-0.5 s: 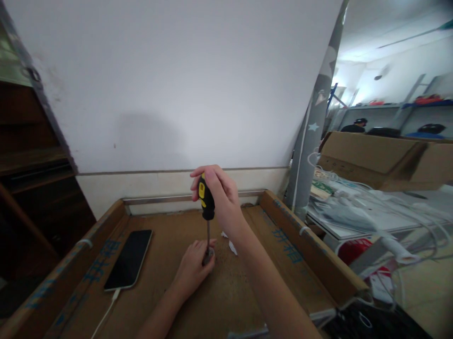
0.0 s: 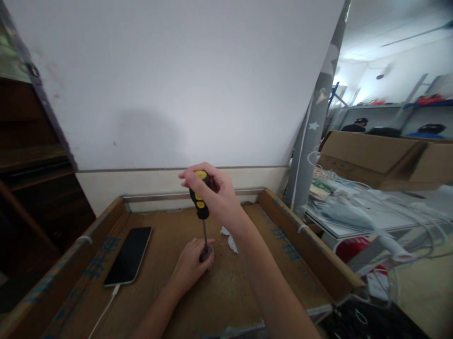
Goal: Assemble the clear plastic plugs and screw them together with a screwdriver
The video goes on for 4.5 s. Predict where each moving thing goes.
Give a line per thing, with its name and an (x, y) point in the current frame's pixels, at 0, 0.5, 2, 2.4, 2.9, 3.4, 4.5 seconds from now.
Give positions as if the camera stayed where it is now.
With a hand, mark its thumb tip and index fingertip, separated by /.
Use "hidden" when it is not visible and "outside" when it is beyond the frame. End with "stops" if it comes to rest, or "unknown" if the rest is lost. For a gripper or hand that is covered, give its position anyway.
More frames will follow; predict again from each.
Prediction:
black and yellow screwdriver: (202, 207) (218, 195) (209, 204) (207, 207) (210, 197) (237, 212) (246, 212)
clear plastic plug: (207, 253) (209, 257) (207, 257) (206, 257) (207, 256) (195, 245) (186, 228)
left hand: (211, 252)/(214, 244) (210, 252)/(214, 247) (209, 252)/(210, 246) (209, 254)/(210, 246) (209, 255)/(209, 247) (196, 243)/(197, 234) (227, 233)/(232, 233)
right hand: (187, 168)/(187, 175) (211, 164)/(205, 166) (188, 170)/(204, 181) (198, 173)/(195, 171) (194, 163)/(203, 179) (237, 161)/(239, 183) (245, 168)/(249, 185)

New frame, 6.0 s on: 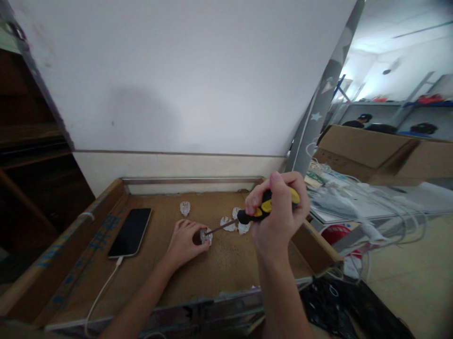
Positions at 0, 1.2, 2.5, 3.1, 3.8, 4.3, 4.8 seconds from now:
black and yellow screwdriver: (255, 213) (220, 187) (219, 190) (217, 192) (213, 184) (219, 192) (216, 192)
right hand: (273, 171)/(272, 191) (208, 144)/(222, 158) (201, 134)/(207, 159) (200, 144)/(200, 167) (187, 139)/(204, 159) (204, 144)/(207, 167) (196, 146)/(204, 164)

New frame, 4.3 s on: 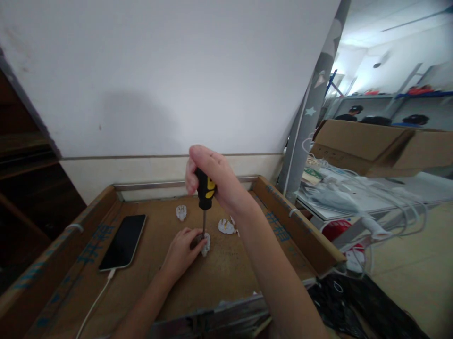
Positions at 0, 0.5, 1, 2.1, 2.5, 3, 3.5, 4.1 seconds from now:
black and yellow screwdriver: (205, 198) (203, 198) (205, 184) (212, 190) (210, 191) (211, 193) (212, 195) (213, 197)
right hand: (184, 145)/(193, 170) (175, 148)/(190, 167) (190, 155)/(191, 155) (211, 182)/(195, 167) (215, 186)/(196, 169) (208, 194)/(197, 173) (212, 191)/(196, 173) (211, 192)/(199, 176)

